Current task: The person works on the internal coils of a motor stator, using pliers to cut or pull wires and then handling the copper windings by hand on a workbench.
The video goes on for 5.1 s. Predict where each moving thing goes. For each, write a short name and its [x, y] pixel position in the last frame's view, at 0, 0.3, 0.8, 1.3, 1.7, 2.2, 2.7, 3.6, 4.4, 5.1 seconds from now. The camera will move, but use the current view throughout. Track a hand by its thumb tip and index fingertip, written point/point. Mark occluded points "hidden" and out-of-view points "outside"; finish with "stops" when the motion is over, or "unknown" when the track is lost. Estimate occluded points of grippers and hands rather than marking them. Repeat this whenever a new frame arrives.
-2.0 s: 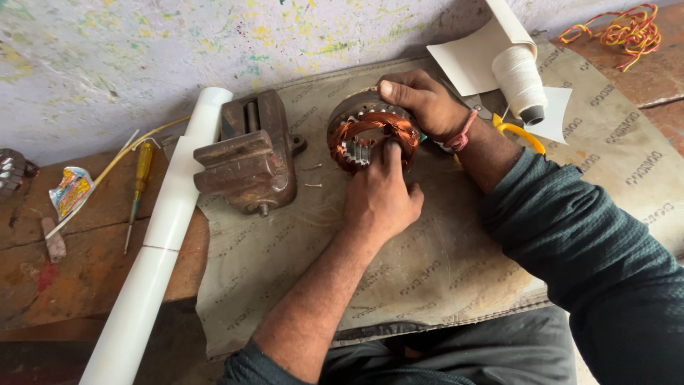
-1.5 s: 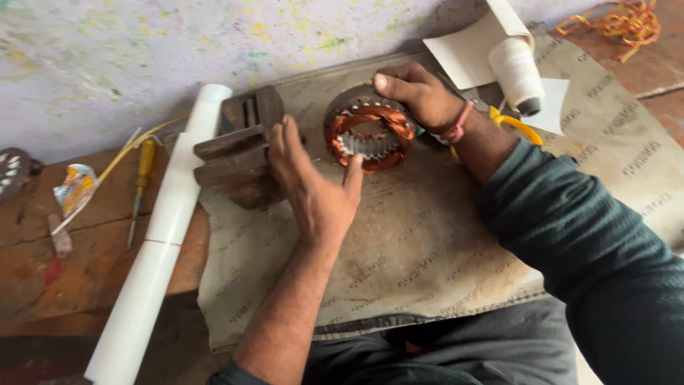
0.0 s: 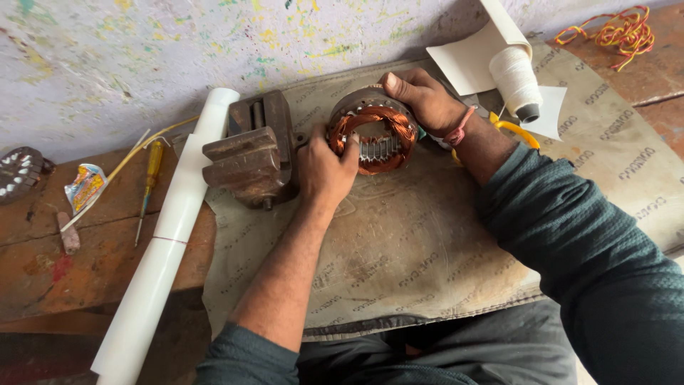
motor stator with copper windings: [372, 130] [376, 149] [361, 154] [354, 156] [353, 163] [356, 160] [357, 159] [356, 152] [353, 156] [365, 160]
left hand: [359, 135]/[337, 129] [346, 145]/[326, 144] [344, 165]/[322, 140] [354, 183]/[345, 162] [358, 182]/[350, 170] [364, 184]/[354, 164] [363, 178]/[350, 177] [346, 188]/[351, 185] [353, 182]/[350, 170] [361, 183]/[358, 173]
right hand: [388, 78]/[375, 105] [380, 86]/[385, 110] [393, 67]/[383, 85] [385, 88]/[378, 90] [369, 207]/[359, 168] [382, 182]/[368, 164] [375, 179]/[372, 169] [378, 198]/[362, 164] [366, 179]/[367, 166] [378, 180]/[381, 176]

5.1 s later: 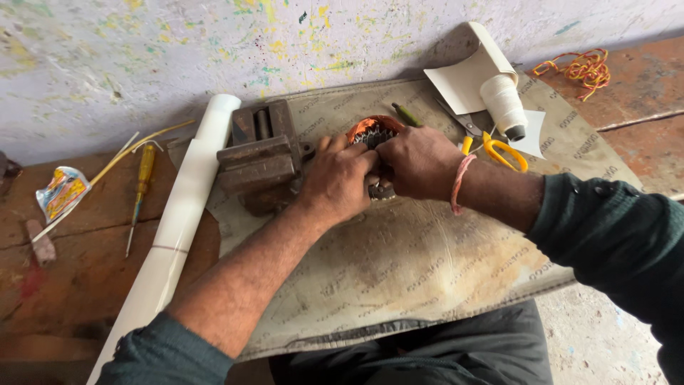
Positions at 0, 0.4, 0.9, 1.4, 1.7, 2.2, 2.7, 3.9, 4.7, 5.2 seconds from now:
motor stator with copper windings: [377, 154] [380, 147] [376, 140] [392, 153] [391, 154] [388, 151] [390, 156] [386, 150] [388, 152] [392, 148]
left hand: [372, 177]/[370, 166] [409, 196]/[383, 141] [399, 177]/[390, 157] [365, 191]/[372, 168] [376, 205]/[383, 159] [374, 169]/[373, 163] [382, 173]/[373, 164] [376, 173]/[380, 164] [400, 188]/[380, 164] [424, 169]/[414, 156]
right hand: [390, 174]/[392, 170] [467, 185]/[469, 172] [456, 194]/[458, 186] [458, 196]/[462, 188] [456, 197]/[459, 179] [389, 182]/[389, 166] [395, 180]/[394, 169] [403, 176]/[396, 158] [417, 186]/[415, 160] [465, 165]/[467, 160]

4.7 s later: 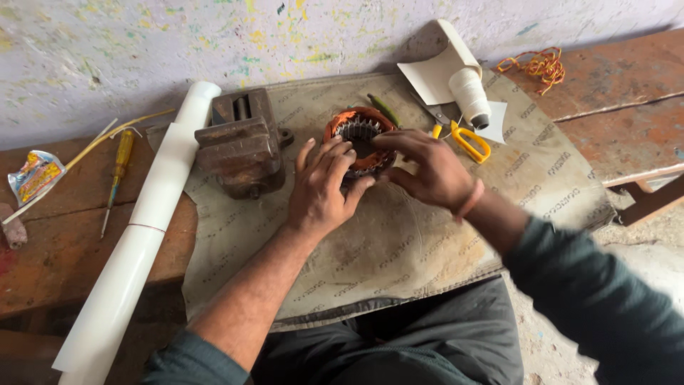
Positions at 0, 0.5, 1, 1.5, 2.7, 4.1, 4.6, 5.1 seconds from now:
motor stator with copper windings: [360, 144] [365, 145] [373, 162] [365, 158] [363, 164] [364, 157] stops
left hand: [372, 178]/[353, 156] [396, 164]/[386, 152] [351, 209]/[356, 179] [363, 208]/[363, 171] [365, 182]/[374, 129] [360, 179]/[357, 170] [361, 183]/[347, 178] [346, 168]/[334, 145]
right hand: [386, 175]/[384, 151] [432, 158]/[434, 154] [427, 160]/[430, 157] [426, 168]/[430, 159] [382, 181]/[372, 181] [385, 189]/[369, 164] [390, 177]/[385, 172] [406, 172]/[405, 146]

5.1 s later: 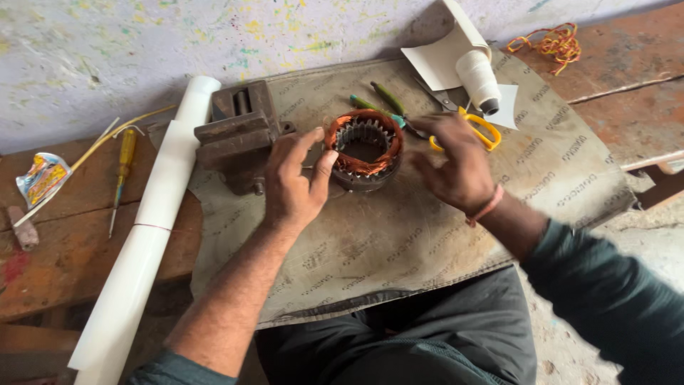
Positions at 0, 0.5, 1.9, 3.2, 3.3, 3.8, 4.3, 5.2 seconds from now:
left hand: [347, 159]/[334, 136] [356, 139]/[333, 117] [367, 194]/[359, 168] [362, 179]/[351, 172] [362, 183]/[356, 162] [354, 180]/[353, 176] [349, 187]/[349, 177] [350, 177]/[343, 173]
right hand: [409, 162]/[407, 135] [428, 156]/[431, 141] [421, 159]/[427, 142] [367, 176]/[369, 171] [370, 180]/[365, 169] [383, 186]/[361, 170] [386, 182]/[367, 166] [380, 175]/[371, 172]

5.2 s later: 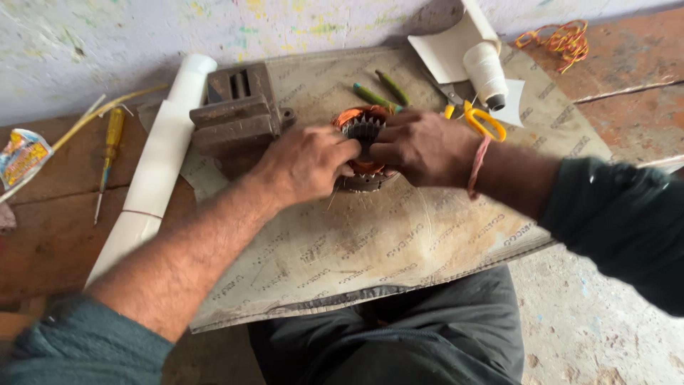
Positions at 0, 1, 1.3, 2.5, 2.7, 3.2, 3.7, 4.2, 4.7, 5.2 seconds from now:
left hand: [355, 167]/[348, 162] [342, 189]/[335, 164] [356, 192]/[341, 191] [347, 129]/[335, 119] [341, 129]/[338, 126] [340, 129]/[334, 119] [345, 105]/[343, 102] [340, 111]/[342, 110] [322, 96]/[321, 99] [268, 36]/[276, 30]
right hand: [388, 165]/[379, 161] [407, 192]/[409, 165] [430, 182]/[432, 171] stops

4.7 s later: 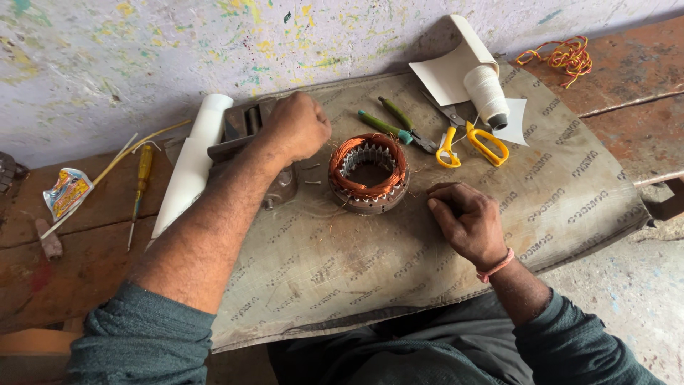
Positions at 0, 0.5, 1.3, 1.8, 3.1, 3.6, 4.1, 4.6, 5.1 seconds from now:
motor stator with copper windings: [369, 172] [369, 172] [369, 172] [369, 172] [377, 174] [380, 170] [383, 168] [359, 161] [357, 163]
left hand: [324, 129]/[323, 132] [270, 83]/[276, 78] [313, 170]/[292, 134] [262, 133]/[232, 95] [399, 271]/[335, 194] [363, 213]/[338, 164] [386, 220]/[381, 187] [400, 191]/[375, 167] [398, 186]/[380, 170]
right hand: [434, 203]/[433, 197] [433, 204]/[434, 197] [435, 206]/[434, 198] [434, 207]/[435, 200] [415, 170]/[421, 124] [430, 121]/[394, 125] [429, 118]/[394, 128] [430, 123]/[394, 129] [422, 125]/[392, 132]

